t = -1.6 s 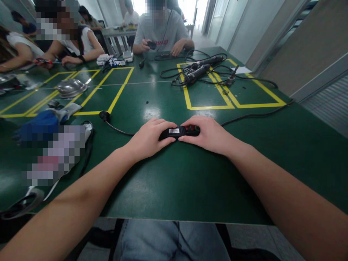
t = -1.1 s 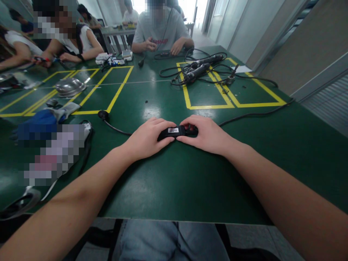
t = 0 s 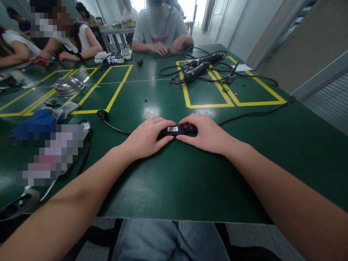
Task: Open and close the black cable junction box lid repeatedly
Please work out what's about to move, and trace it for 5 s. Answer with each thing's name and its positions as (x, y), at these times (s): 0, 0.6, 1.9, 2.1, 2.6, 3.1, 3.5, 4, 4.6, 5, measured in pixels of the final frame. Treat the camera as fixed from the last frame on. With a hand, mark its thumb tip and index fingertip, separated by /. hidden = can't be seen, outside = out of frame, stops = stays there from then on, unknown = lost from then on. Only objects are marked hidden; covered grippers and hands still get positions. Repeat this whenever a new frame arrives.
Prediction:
black junction box lid with white label: (173, 130) (168, 121) (157, 118) (157, 118) (157, 118) (157, 118) (157, 119) (171, 129) (171, 130) (173, 126)
left hand: (172, 137)/(176, 128) (166, 126)/(168, 118) (163, 133)/(163, 134) (163, 133)/(162, 133) (163, 133)/(161, 136) (163, 126)/(163, 129) (156, 123)/(159, 116) (171, 136)/(175, 130) (170, 137)/(174, 128) (173, 133)/(175, 126)
right hand: (176, 137)/(177, 129) (176, 134)/(178, 119) (180, 132)/(182, 132) (181, 132)/(182, 132) (181, 130)/(182, 133) (183, 131)/(183, 133) (182, 134)/(183, 133) (179, 135)/(177, 121) (176, 136)/(177, 130) (178, 133)/(178, 127)

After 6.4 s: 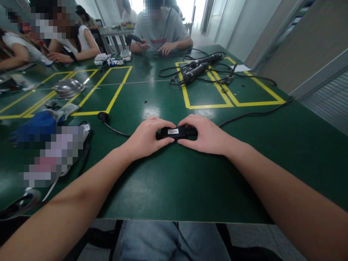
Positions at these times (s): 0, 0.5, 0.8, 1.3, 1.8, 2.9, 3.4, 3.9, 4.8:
black junction box lid with white label: (173, 132) (175, 132) (175, 132) (174, 132) (162, 113) (160, 120) stops
left hand: (173, 139)/(176, 130) (173, 139)/(175, 130) (173, 140)/(177, 131) (173, 139)/(178, 129) (162, 121)/(162, 109) (164, 129)/(166, 130) (163, 135)/(162, 137) stops
right hand: (178, 141)/(177, 131) (177, 144)/(174, 116) (176, 143)/(174, 123) (177, 142)/(174, 125) (175, 142)/(173, 119) (184, 132)/(185, 133) (185, 134)/(184, 135) stops

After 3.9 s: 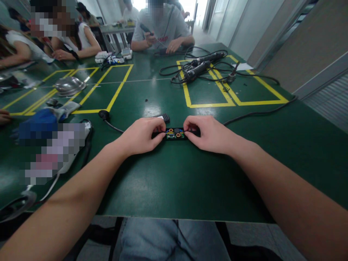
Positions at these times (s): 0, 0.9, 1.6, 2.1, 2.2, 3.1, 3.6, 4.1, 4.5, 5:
black junction box lid with white label: (160, 118) (160, 118) (160, 118) (160, 118) (160, 118) (160, 120) (177, 130) stops
left hand: (163, 135)/(163, 135) (161, 134)/(163, 133) (160, 136)/(162, 135) (161, 134)/(161, 137) (161, 133)/(161, 137) (160, 124)/(162, 117) (174, 136)/(180, 132) (175, 137)/(181, 132) (174, 138)/(179, 131) (175, 135)/(181, 127)
right hand: (186, 134)/(185, 134) (188, 133)/(186, 132) (188, 133)/(186, 133) (186, 131)/(187, 135) (186, 131)/(187, 135) (188, 122)/(184, 123) (190, 115)/(183, 117) (183, 124)/(179, 128) (183, 125)/(181, 128) (188, 118)/(180, 122)

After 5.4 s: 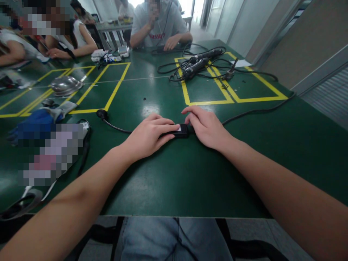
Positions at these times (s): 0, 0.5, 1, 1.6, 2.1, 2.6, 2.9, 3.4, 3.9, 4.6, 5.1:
black junction box lid with white label: (177, 128) (177, 128) (177, 120) (179, 129) (162, 117) stops
left hand: (175, 133)/(181, 126) (175, 135)/(182, 130) (173, 127)/(179, 117) (175, 134)/(183, 130) (159, 122)/(160, 118) (165, 126)/(166, 127) (167, 133)/(168, 133) (161, 131)/(162, 131) (162, 133)/(162, 136) (162, 132)/(162, 136) (160, 120)/(162, 119)
right hand: (188, 114)/(179, 116) (187, 117)/(178, 120) (190, 120)/(177, 121) (191, 120)/(178, 120) (185, 122)/(187, 126) (187, 127)/(187, 129) (186, 132)/(186, 132) (191, 130)/(189, 129) (190, 131)/(190, 134) (190, 132)/(191, 135) (187, 129)/(186, 131)

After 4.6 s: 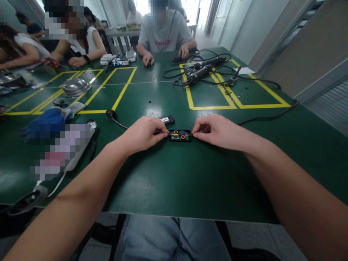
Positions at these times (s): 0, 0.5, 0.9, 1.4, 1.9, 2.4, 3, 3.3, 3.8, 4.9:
black junction box lid with white label: (165, 120) (165, 119) (171, 115) (177, 129) stops
left hand: (166, 134)/(166, 138) (164, 122)/(166, 121) (166, 123)/(171, 114) (172, 134)/(181, 130) (173, 135)/(180, 124) (173, 136)/(179, 127) stops
right hand: (194, 135)/(194, 137) (190, 132)/(189, 134) (193, 127)/(185, 121) (193, 127)/(183, 121) (183, 127)/(180, 127) (182, 130)/(179, 127) stops

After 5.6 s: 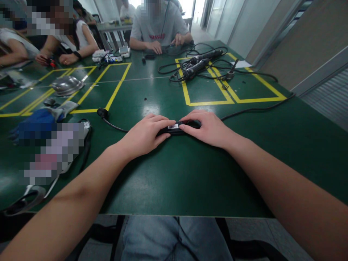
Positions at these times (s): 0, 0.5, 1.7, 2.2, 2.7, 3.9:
black junction box lid with white label: (173, 127) (173, 127) (173, 127) (173, 127) (173, 125) (160, 116)
left hand: (170, 133)/(176, 125) (169, 134)/(177, 124) (169, 134)/(177, 124) (169, 135)/(177, 125) (170, 132)/(174, 123) (164, 130)/(162, 130)

